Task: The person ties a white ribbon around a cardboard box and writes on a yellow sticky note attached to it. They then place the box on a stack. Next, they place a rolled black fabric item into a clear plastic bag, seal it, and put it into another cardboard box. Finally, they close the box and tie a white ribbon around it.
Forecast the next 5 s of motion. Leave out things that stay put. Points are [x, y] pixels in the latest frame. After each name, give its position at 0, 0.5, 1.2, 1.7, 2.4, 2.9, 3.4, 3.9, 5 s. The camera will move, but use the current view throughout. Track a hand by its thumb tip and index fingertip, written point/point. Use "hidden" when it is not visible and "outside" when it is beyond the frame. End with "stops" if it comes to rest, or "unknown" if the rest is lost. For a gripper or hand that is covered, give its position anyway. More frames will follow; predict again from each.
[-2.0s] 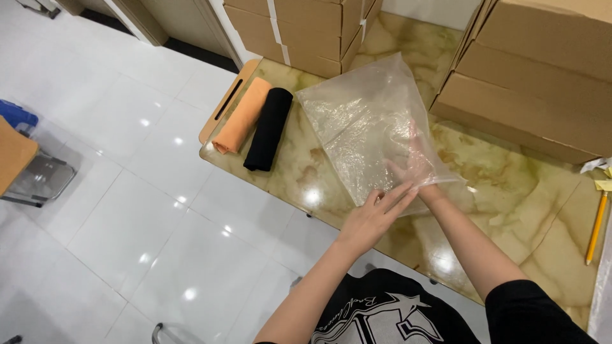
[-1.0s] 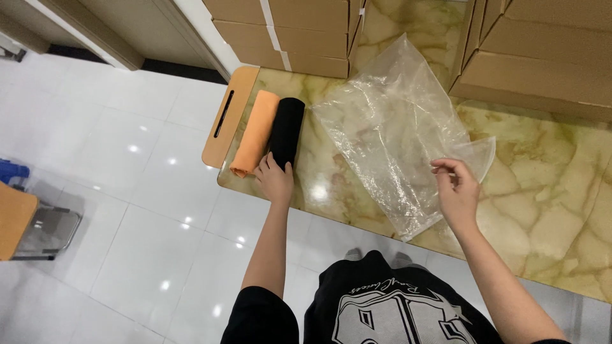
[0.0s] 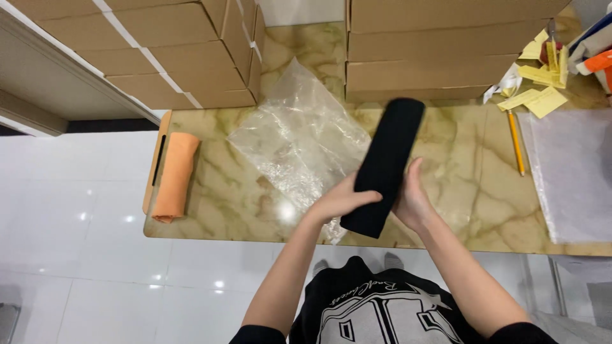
clear plastic zip bag: [304, 148] [308, 150] [321, 150] [331, 150] [337, 151] [334, 152] [313, 149] [308, 155] [298, 155]
rolled black fabric: [383, 167] [462, 189] [425, 212] [401, 189] [389, 173] [382, 176] [342, 166] [318, 163] [284, 143]
left hand: [387, 193]/[374, 172] [382, 215]/[375, 196] [372, 219]/[363, 200] [362, 234]/[368, 204] [354, 227]/[328, 228] [352, 231]/[350, 236] [337, 233]/[327, 232] [319, 248]/[307, 244] [303, 208]/[274, 217]
right hand: [412, 155]/[380, 160] [436, 180]/[457, 171] [395, 203]/[395, 192] [384, 172]/[389, 174] [387, 180]/[393, 156] [386, 218]/[373, 194] [343, 206]/[339, 186] [325, 198]/[312, 183] [300, 170]/[286, 160]

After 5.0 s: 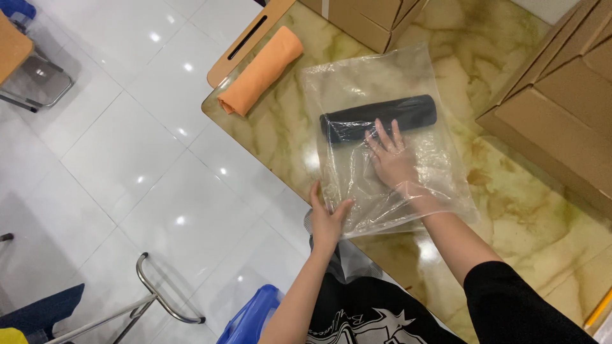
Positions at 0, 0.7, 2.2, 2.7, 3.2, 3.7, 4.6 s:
clear plastic zip bag: [384, 143] [391, 144] [393, 188] [383, 172] [383, 171] [386, 176] [389, 188]
rolled black fabric: [379, 118] [367, 67] [373, 104] stops
left hand: [352, 197]/[317, 181] [345, 195]/[311, 183] [326, 194]/[311, 178] [354, 159]/[345, 130] [345, 166]/[338, 140] [341, 171]/[334, 147] [322, 252]/[326, 264]
right hand: [371, 154]/[365, 134] [379, 107]/[356, 85] [420, 200]/[413, 180] [356, 155]/[357, 132] [416, 141]/[426, 122] [357, 189]/[361, 168] [332, 277]/[327, 266]

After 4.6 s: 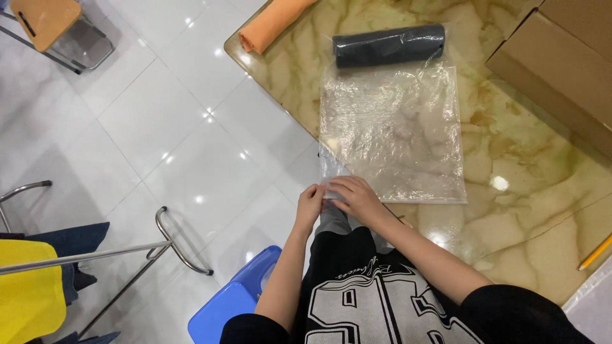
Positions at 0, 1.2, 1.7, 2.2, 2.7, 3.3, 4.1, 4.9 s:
clear plastic zip bag: [392, 115] [394, 101] [391, 97] [385, 101] [384, 100] [385, 13] [379, 65] [374, 93]
rolled black fabric: [388, 47] [388, 47] [388, 47] [388, 47] [388, 47] [386, 9] [378, 61] [376, 74]
left hand: [324, 182]/[327, 196] [324, 145]/[326, 148] [312, 141]/[317, 150] [314, 118]/[310, 113] [324, 103]/[321, 108] outside/[321, 12] [301, 86]/[302, 95] [304, 91]/[300, 91]
right hand: [330, 200]/[326, 189] [362, 170]/[366, 168] [458, 191]/[461, 189] [457, 122]/[463, 116] [449, 101]/[452, 105] [487, 5]/[481, 15] [450, 116]/[452, 118] [449, 111]/[443, 105]

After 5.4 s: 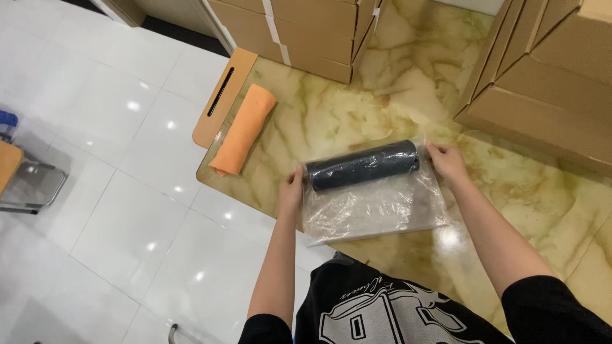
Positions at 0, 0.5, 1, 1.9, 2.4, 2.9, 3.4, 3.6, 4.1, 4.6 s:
clear plastic zip bag: [371, 191] [366, 173] [368, 161] [365, 166] [366, 169] [369, 171] [363, 171] stops
rolled black fabric: [362, 165] [363, 155] [362, 141] [364, 148] [365, 150] stops
brown cardboard box with hinged lid: [585, 48] [585, 48] [585, 48] [585, 48] [585, 48] [585, 48] [585, 48] [585, 48] outside outside
left hand: [302, 164]/[301, 171] [300, 142]/[302, 144] [304, 140]/[298, 137] [312, 154]/[309, 152] [310, 190]/[305, 193] [341, 168]/[332, 154] [469, 197]/[475, 187] [490, 202]/[496, 195] [478, 217]/[483, 212] [443, 236]/[450, 228]
right hand: [423, 143]/[425, 148] [428, 132]/[429, 135] [424, 129]/[430, 131] [418, 160]/[422, 154] [426, 186]/[431, 190] [433, 201]/[438, 198] [576, 236]/[570, 232] outside outside outside

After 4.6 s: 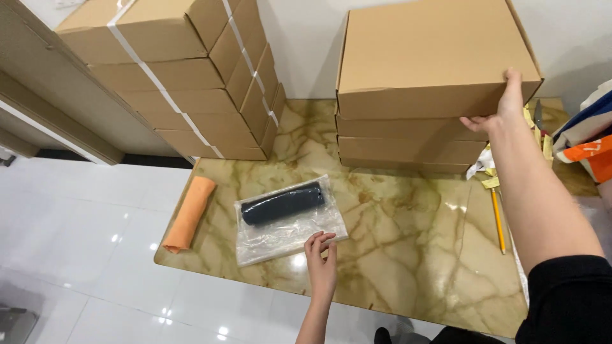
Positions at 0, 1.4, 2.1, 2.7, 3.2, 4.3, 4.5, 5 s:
clear plastic zip bag: [289, 221] [289, 221] [289, 221] [289, 221] [289, 221] [303, 220] [283, 233] [262, 246]
rolled black fabric: [283, 204] [283, 204] [283, 204] [283, 204] [283, 204] [298, 204] [279, 216] [256, 229]
brown cardboard box with hinged lid: [432, 55] [427, 248] [429, 258] [431, 251] [436, 225] [450, 230] stops
left hand: [331, 244]/[335, 236] [332, 284]/[328, 265] [328, 276]/[328, 262] [333, 263]/[330, 243] [321, 237]/[325, 228] [249, 244]/[247, 244] [224, 254]/[224, 254] [194, 248]/[198, 248]
right hand: [506, 70]/[494, 90] [502, 343]/outside outside [551, 302]/[551, 282] [458, 146]/[493, 120] [321, 226]/[319, 215] [312, 228]/[314, 214] [294, 205]/[303, 207]

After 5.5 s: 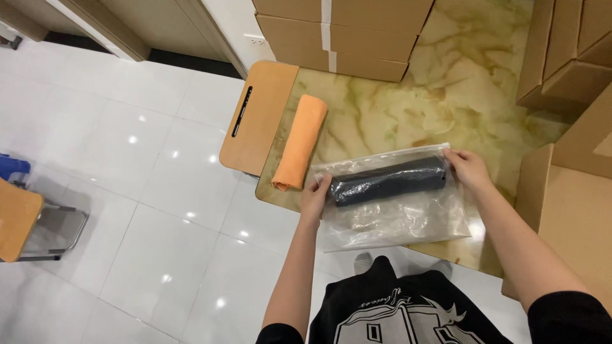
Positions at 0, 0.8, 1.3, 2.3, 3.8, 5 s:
clear plastic zip bag: [392, 196] [391, 200] [394, 202] [420, 203] outside outside
rolled black fabric: [388, 182] [390, 192] [388, 187] [419, 190] outside outside
brown cardboard box with hinged lid: [572, 196] [572, 196] [572, 196] [572, 196] [572, 196] outside
left hand: [335, 174]/[326, 180] [318, 177]/[318, 180] [338, 194]/[328, 193] [358, 182]/[357, 187] [604, 227]/[565, 218] [513, 196]/[528, 181]
right hand: [439, 150]/[442, 154] [469, 163]/[463, 168] [442, 192]/[452, 186] [483, 194]/[489, 182] outside outside

